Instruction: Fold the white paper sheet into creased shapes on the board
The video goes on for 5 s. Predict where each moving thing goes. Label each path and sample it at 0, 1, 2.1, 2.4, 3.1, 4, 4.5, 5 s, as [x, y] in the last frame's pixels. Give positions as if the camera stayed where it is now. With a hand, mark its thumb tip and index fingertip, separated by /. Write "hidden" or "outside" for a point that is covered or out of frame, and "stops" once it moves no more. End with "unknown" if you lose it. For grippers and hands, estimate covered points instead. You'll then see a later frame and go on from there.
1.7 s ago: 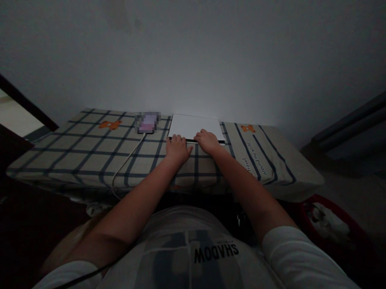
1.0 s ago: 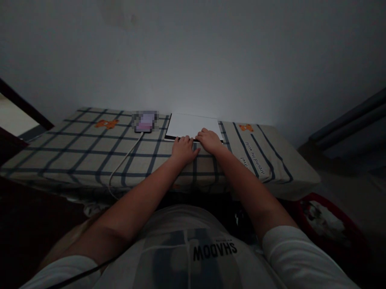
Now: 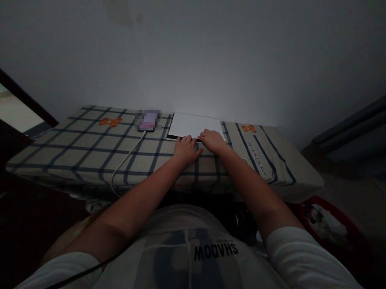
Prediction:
left hand: [202, 148]/[195, 140] [202, 149]/[201, 140] [211, 150]/[208, 141] [215, 151]/[212, 142] [217, 151]/[212, 141] [206, 149]/[200, 143] [197, 147]/[192, 141] [197, 145]/[189, 139]
right hand: [201, 141]/[199, 141] [205, 141]/[203, 141] [212, 141]/[209, 141] [217, 141]/[215, 142] [224, 141]/[221, 141] [210, 139]/[207, 135] [200, 142]/[198, 141] [198, 143]/[194, 139]

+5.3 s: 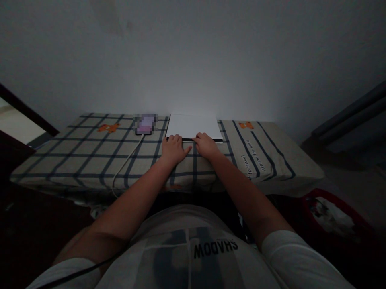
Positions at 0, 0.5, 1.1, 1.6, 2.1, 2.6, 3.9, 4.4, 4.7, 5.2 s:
white paper sheet: [194, 127] [194, 127] [194, 127] [193, 126] [198, 127] [203, 122] [207, 127] stops
left hand: [191, 146]/[182, 141] [183, 144]/[173, 139] [178, 143]/[169, 140] [177, 144]/[169, 139] [176, 124]/[176, 123] [182, 117]/[182, 120] [187, 126]/[186, 129] stops
right hand: [197, 143]/[192, 140] [197, 143]/[192, 139] [196, 143]/[192, 140] [185, 140]/[182, 138] [180, 139]/[179, 138] [187, 124]/[188, 127] [189, 125]/[189, 126] stops

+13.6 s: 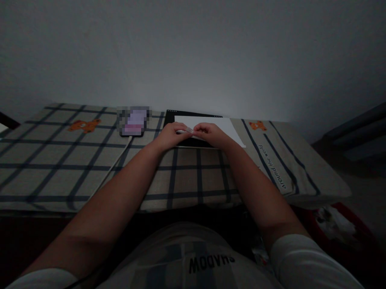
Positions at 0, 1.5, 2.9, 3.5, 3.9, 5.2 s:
white paper sheet: [210, 127] [210, 126] [209, 126] [205, 126] [205, 126] [202, 125]

